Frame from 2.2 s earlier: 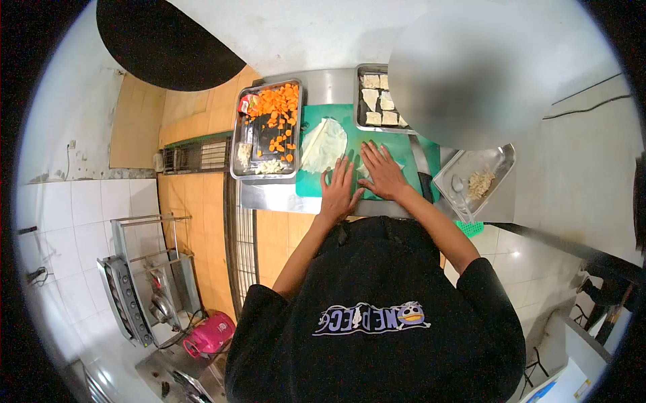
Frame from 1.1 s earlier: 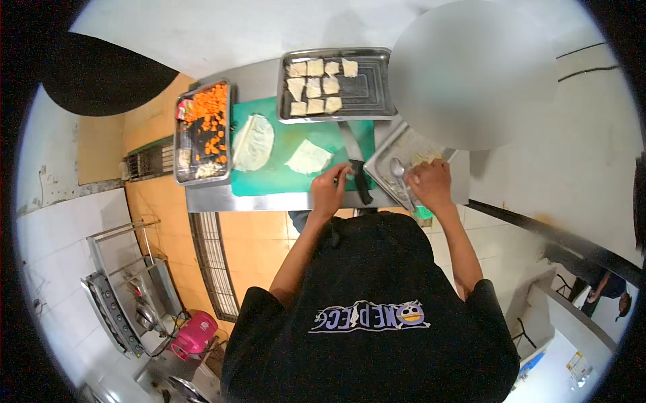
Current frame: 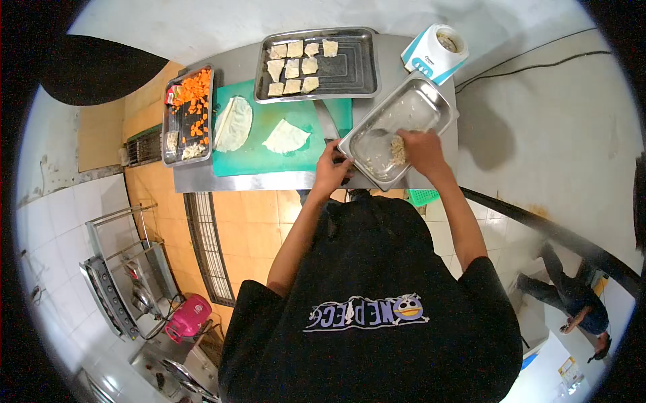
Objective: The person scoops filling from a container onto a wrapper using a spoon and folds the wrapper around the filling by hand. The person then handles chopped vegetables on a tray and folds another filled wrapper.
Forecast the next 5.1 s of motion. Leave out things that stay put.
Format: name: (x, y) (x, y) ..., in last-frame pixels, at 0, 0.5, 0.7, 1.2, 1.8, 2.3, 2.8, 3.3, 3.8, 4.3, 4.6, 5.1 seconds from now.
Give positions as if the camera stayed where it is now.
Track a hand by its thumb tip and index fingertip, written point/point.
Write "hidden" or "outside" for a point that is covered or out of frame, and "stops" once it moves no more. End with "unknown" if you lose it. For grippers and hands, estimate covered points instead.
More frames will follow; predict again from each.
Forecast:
metal spoon: (384, 134) (387, 162) (383, 170) (389, 165) (396, 161) (402, 156) (401, 158) (387, 176) (381, 146) (392, 150) (389, 172) (396, 168)
deep steel filling container: (397, 131) (387, 142) (388, 143) (398, 133) (397, 133) (394, 137) (393, 139) (393, 145) (403, 139) (403, 140) (406, 142) (399, 147)
left hand: (351, 159)/(343, 142) (352, 160)/(345, 140) (352, 160)/(345, 140) (351, 159)/(343, 140) (352, 158)/(344, 138) (352, 158)/(344, 140) (352, 158)/(343, 142) (353, 159)/(344, 143) (350, 158)/(342, 142) (354, 161)/(344, 142) (369, 183)/(355, 139) (370, 190)/(355, 138)
right hand: (405, 146)/(398, 138) (405, 163)/(404, 160) (402, 176)/(400, 173) (400, 172)/(399, 169) (410, 167)/(404, 160) (422, 178)/(414, 159) (417, 180)/(414, 166) (409, 174)/(400, 175) (402, 158)/(394, 146) (415, 163)/(405, 148) (415, 177)/(403, 165) (412, 182)/(408, 166)

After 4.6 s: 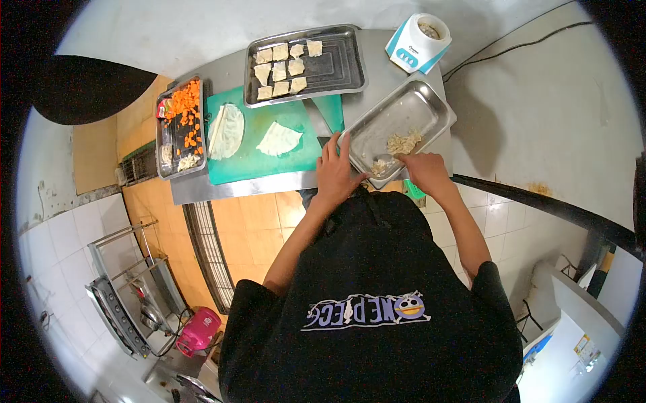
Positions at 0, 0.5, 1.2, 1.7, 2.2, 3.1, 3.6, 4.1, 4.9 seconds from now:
metal spoon: (385, 164) (391, 159) (385, 167) (383, 163) (394, 161) (372, 166) (361, 156) (372, 155) (297, 146)
deep steel filling container: (398, 131) (392, 137) (391, 137) (390, 137) (391, 135) (390, 136) (390, 131) (389, 135) (372, 139)
left hand: (366, 176)/(347, 133) (367, 183)/(347, 132) (367, 182)/(348, 132) (368, 182)/(349, 132) (368, 182)/(356, 134) (368, 179)/(349, 133) (372, 181)/(342, 131) (365, 178)/(341, 136) (294, 161)/(269, 126)
right hand: (411, 167)/(398, 155) (409, 172)/(402, 155) (407, 172)/(393, 159) (404, 165)/(389, 153) (417, 169)/(407, 155) (386, 176)/(383, 167) (374, 163)/(369, 157) (393, 165)/(381, 158) (316, 153)/(306, 148)

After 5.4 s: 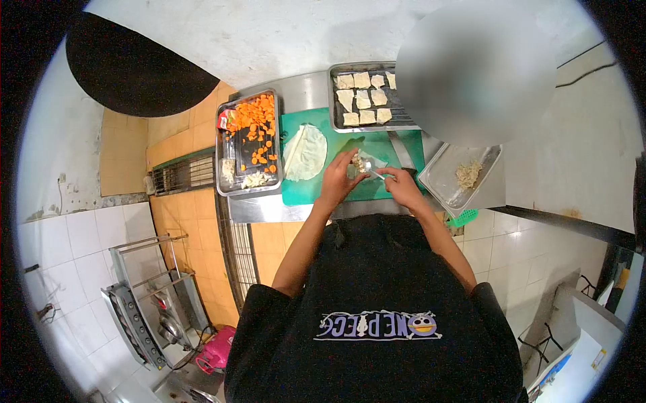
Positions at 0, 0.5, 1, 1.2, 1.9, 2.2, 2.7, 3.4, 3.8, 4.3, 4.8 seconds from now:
metal spoon: (371, 172) (376, 170) (379, 170) (380, 171) (379, 165) (381, 164) (378, 166) (382, 164) (380, 160) (375, 168) (378, 167)
left hand: (367, 176)/(356, 147) (368, 173)/(367, 157) (370, 173)/(372, 163) (371, 172)/(373, 165) (368, 173)/(370, 165) (365, 175)/(367, 166) (366, 174)/(370, 161) (363, 175)/(362, 158) (343, 159)/(352, 153) (326, 161)/(361, 161) (341, 164)/(351, 160)
right hand: (384, 180)/(377, 172) (391, 179)/(383, 172) (390, 180)/(384, 172) (390, 180)/(382, 170) (394, 177)/(386, 166) (396, 178)/(388, 167) (394, 179)/(386, 170) (397, 179)/(391, 170) (394, 176)/(391, 166) (390, 182)/(385, 173) (392, 181)/(389, 172)

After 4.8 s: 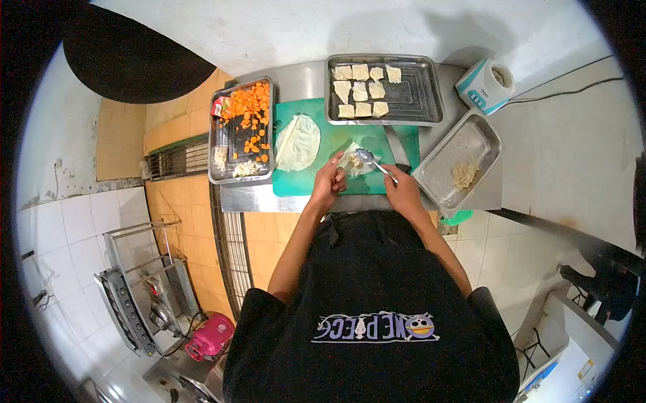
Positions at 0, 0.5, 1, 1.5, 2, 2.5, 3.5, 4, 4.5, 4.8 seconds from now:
metal spoon: (371, 161) (374, 167) (377, 162) (372, 163) (368, 162) (365, 161) (371, 159) (392, 143) (393, 148) (410, 147)
left hand: (333, 156)/(344, 153) (355, 172)/(347, 153) (358, 166)/(354, 153) (352, 166)/(349, 154) (354, 169)/(350, 156) (351, 171)/(345, 155) (352, 172)/(346, 157) (358, 168)/(354, 153) (362, 177)/(358, 150) (368, 183)/(361, 155)
right hand: (385, 177)/(383, 168) (385, 177)/(383, 172) (389, 174)/(386, 170) (386, 175)/(380, 167) (382, 172)/(377, 163) (377, 177)/(372, 167) (386, 175)/(381, 163) (402, 166)/(399, 152) (410, 165)/(405, 156) (424, 166)/(418, 159)

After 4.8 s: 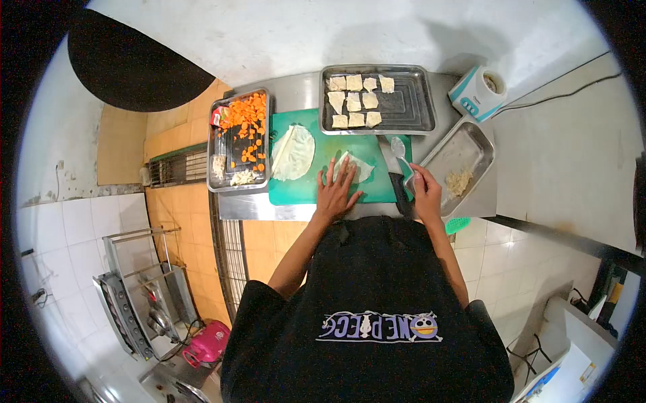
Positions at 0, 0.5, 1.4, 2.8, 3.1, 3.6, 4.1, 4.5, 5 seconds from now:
metal spoon: (402, 155) (404, 155) (363, 173) (359, 172) (359, 172) (355, 171) (356, 173) (364, 169) (358, 173)
left hand: (361, 191)/(354, 164) (354, 179)/(344, 159) (340, 174)/(341, 158) (351, 190)/(343, 166) (351, 189)/(340, 165) (347, 185)/(334, 161) (344, 184)/(337, 163) (343, 185)/(341, 165) (345, 185)/(344, 167)
right hand: (416, 174)/(410, 167) (422, 172)/(418, 162) (375, 184)/(373, 176) (369, 179)/(370, 175) (369, 178)/(369, 174) (366, 180)/(366, 175) (372, 185)/(370, 178) (376, 181)/(374, 174) (370, 185)/(369, 180)

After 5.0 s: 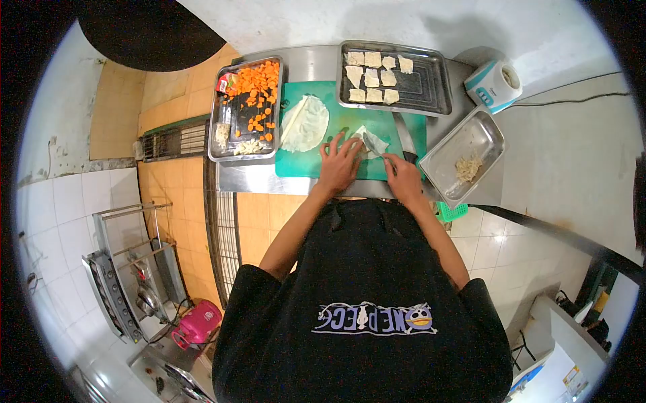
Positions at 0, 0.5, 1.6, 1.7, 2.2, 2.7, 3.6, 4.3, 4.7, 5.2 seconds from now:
metal spoon: (373, 149) (373, 153) (369, 142) (367, 141) (368, 152) (411, 141) (453, 167) (451, 168) (458, 166) (472, 176)
left hand: (358, 160)/(360, 142) (355, 160)/(358, 143) (351, 161)/(352, 142) (350, 161)/(350, 141) (351, 161)/(349, 142) (358, 161)/(358, 138) (346, 148)/(339, 141) (355, 149)/(351, 137) (427, 180)/(430, 168) (450, 203)/(459, 170)
right hand: (385, 162)/(384, 157) (385, 165)/(384, 159) (383, 153)/(383, 150) (382, 154)/(382, 150) (383, 166)/(380, 157) (419, 160)/(420, 149) (462, 176)/(469, 171) (456, 183)/(460, 185) (471, 172)/(474, 173) (480, 186)/(479, 178)

